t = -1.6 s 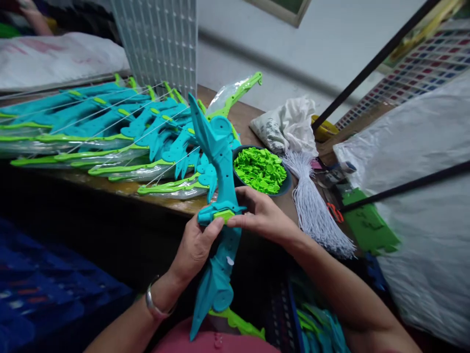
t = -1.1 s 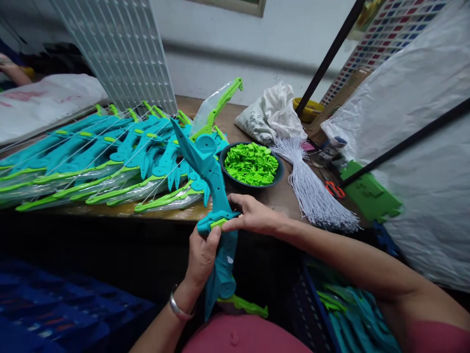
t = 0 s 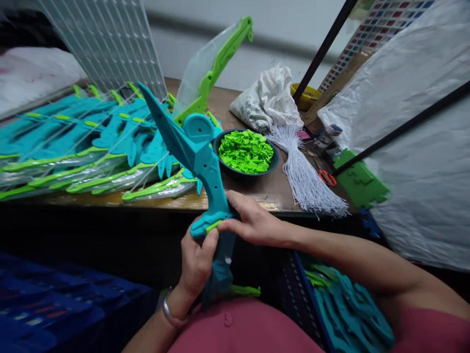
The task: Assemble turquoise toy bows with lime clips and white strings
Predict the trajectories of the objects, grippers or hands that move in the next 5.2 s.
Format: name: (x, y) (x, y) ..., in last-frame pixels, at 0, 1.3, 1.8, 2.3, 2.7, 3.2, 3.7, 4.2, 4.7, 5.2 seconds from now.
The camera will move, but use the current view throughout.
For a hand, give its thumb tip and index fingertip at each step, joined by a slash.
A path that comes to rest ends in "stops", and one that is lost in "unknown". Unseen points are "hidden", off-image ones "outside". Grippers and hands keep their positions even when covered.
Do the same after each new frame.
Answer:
turquoise toy bow with lime tips: (217, 211) (170, 254) (173, 259) (176, 265) (179, 270) (131, 276) (152, 273) stops
white string: hidden hidden hidden hidden (240, 220) (329, 222) (247, 235) (253, 232) stops
lime plastic clip: (213, 227) (173, 260) (176, 267) (178, 274) (180, 281) (126, 287) (147, 290) stops
left hand: (216, 224)/(220, 216) (204, 246)/(212, 242) unknown

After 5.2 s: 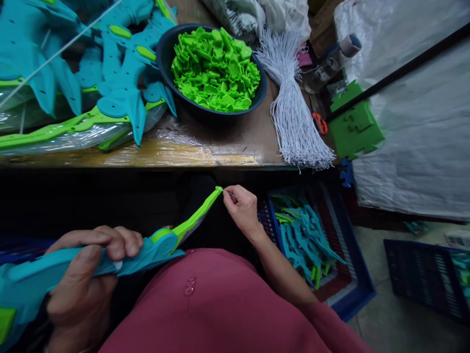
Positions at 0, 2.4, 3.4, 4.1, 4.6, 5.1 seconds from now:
turquoise toy bow with lime tips: (18, 292) hidden hidden outside outside outside
white string: (223, 190) hidden hidden (7, 281) (16, 289) (17, 278)
right hand: (227, 191)/(222, 195) outside unknown

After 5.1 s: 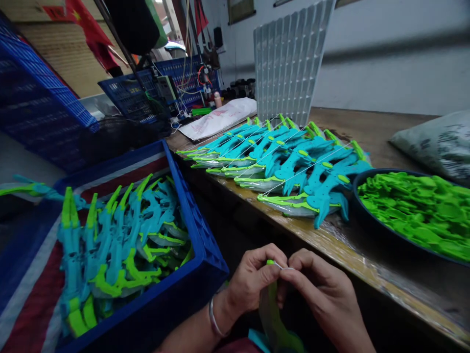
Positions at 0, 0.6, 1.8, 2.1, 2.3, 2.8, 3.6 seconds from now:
turquoise toy bow with lime tips: (273, 329) outside (306, 352) outside outside outside outside
white string: (283, 268) (288, 267) (295, 280) (293, 275) (289, 270) (291, 269) (317, 292)
left hand: (281, 269)/(285, 275) (285, 258)/(284, 275) (290, 268)/(285, 273) (292, 270)/(285, 277) (289, 267)/(283, 275) (292, 266)/(284, 273) (307, 264)/(298, 273)
right hand: (284, 269)/(292, 283) (299, 272)/(291, 272) (305, 270)/(298, 272) (300, 270)/(299, 273) (295, 268)/(292, 273) (299, 272)/(293, 274) (330, 295)/(333, 304)

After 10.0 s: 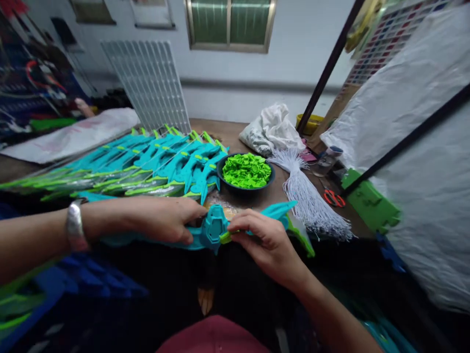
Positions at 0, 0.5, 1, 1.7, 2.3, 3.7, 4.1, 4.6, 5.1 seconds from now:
turquoise toy bow with lime tips: (213, 227) (197, 267) (198, 292) (224, 292) (240, 249) (193, 233) (193, 246) (189, 252) (178, 250)
lime plastic clip: (225, 237) (201, 270) (203, 300) (221, 302) (242, 254) (196, 235) (197, 249) (191, 259) (179, 257)
lime plastic clip: hidden hidden hidden hidden hidden hidden (222, 205) (222, 228) (224, 261)
left hand: (185, 238)/(198, 233) (176, 271)/(184, 270) (183, 308)/(182, 298) (218, 309)/(212, 289) (241, 260)/(235, 248) (195, 231)/(184, 227) (195, 245)/(187, 236) (188, 260)/(187, 246) (168, 250)/(176, 241)
right hand: (232, 234)/(228, 233) (205, 262)/(197, 263) (199, 294)/(200, 270) (220, 300)/(224, 287) (243, 258)/(247, 243) (244, 173)/(243, 174) (224, 203)/(216, 198) (193, 257)/(194, 252) (206, 243)/(211, 242)

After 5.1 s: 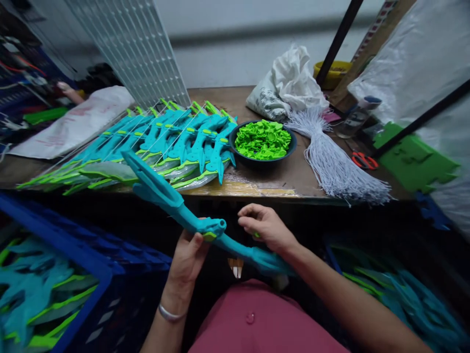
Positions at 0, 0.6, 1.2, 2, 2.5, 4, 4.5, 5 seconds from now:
turquoise toy bow with lime tips: (208, 228) (200, 262) (203, 274) (203, 277) (202, 274) (224, 253) (218, 225) (214, 234)
lime plastic clip: (256, 235) (220, 250) (212, 271) (210, 278) (209, 272) (227, 265) (221, 230) (211, 248)
left hand: (199, 230)/(204, 220) (189, 256)/(199, 236) (201, 261)/(207, 242) (201, 264)/(204, 238) (201, 259)/(203, 242) (232, 260)/(221, 243) (218, 227)/(215, 217) (228, 226)/(226, 210)
right hand: (236, 220)/(238, 218) (211, 264)/(219, 244) (216, 278)/(207, 273) (212, 267)/(213, 271) (214, 274)/(208, 272) (228, 274)/(245, 257) (301, 201)/(299, 203) (318, 183)/(321, 182)

